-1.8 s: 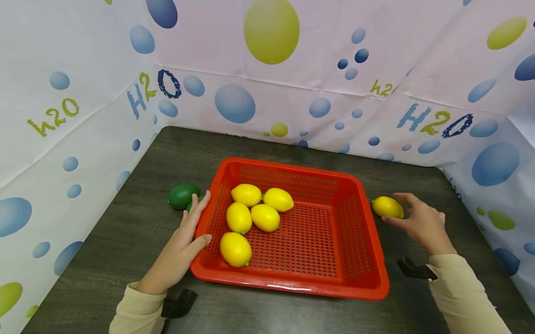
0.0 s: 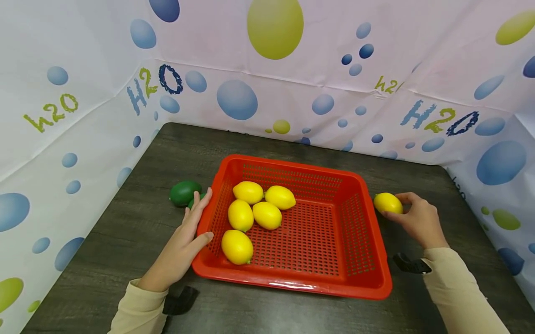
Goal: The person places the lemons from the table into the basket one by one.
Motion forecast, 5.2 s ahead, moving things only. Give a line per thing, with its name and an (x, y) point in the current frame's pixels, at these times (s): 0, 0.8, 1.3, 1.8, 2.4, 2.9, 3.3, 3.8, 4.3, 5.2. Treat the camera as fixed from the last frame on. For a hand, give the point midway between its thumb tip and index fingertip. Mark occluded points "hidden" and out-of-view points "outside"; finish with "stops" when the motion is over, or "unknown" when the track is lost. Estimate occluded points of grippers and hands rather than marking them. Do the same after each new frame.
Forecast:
yellow lemon: (388, 204) (396, 191) (389, 184) (377, 187) (354, 186) (335, 187) (322, 189) (304, 197) (293, 202) (276, 226)
right hand: (391, 205) (399, 191) (393, 186) (381, 186) (356, 185) (336, 187) (323, 189) (303, 198) (293, 202) (273, 226)

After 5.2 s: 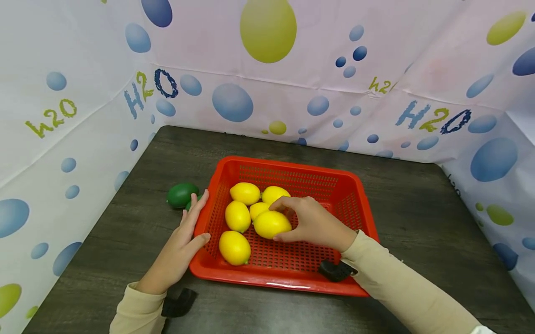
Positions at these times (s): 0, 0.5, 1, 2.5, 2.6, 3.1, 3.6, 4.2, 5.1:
yellow lemon: (273, 225) (271, 229) (270, 234) (261, 238) stops
right hand: (270, 226) (268, 230) (267, 234) (269, 231) (269, 231) (272, 218) (304, 196) (358, 191) (365, 213)

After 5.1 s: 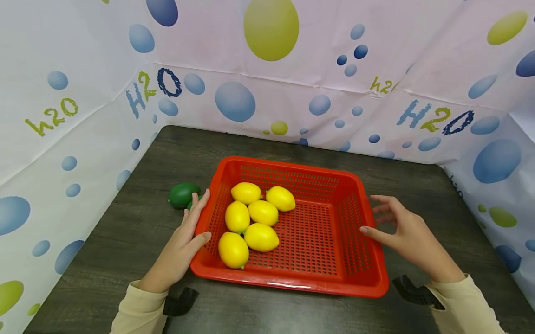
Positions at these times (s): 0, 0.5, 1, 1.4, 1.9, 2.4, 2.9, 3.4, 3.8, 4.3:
green lemon: hidden hidden (196, 211) (196, 211) (193, 221) (187, 218) (174, 194) (204, 175) (231, 170) (259, 167)

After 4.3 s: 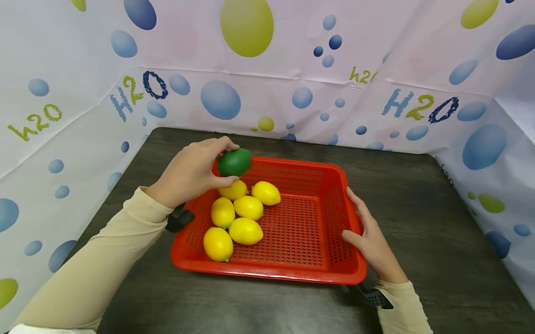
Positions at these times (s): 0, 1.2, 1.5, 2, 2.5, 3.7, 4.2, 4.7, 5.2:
green lemon: (235, 162) (274, 181) (276, 188) (286, 192) (292, 193) (302, 197) (306, 199) (310, 198) (313, 198)
left hand: (235, 166) (276, 185) (278, 191) (288, 194) (293, 197) (303, 200) (307, 202) stops

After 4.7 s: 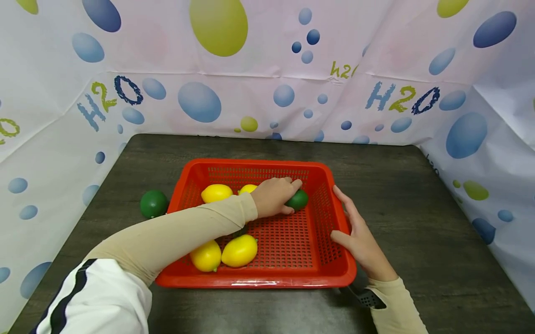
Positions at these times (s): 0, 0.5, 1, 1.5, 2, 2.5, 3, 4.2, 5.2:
left hand: (297, 202) (296, 201) (293, 201) (295, 196) (279, 186) (258, 178) (231, 165) (189, 176) (159, 189)

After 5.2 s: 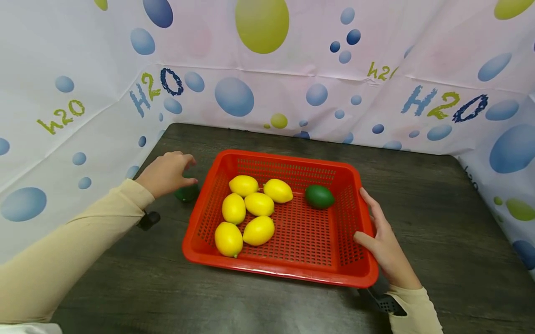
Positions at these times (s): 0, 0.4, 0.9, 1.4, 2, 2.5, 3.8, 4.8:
green lemon: (186, 190) (186, 190) (189, 185) (190, 185) (188, 163) (202, 156) (262, 172) (283, 194)
left hand: (194, 176) (192, 181) (194, 182) (190, 188) (191, 164) (204, 156) (259, 173) (280, 197)

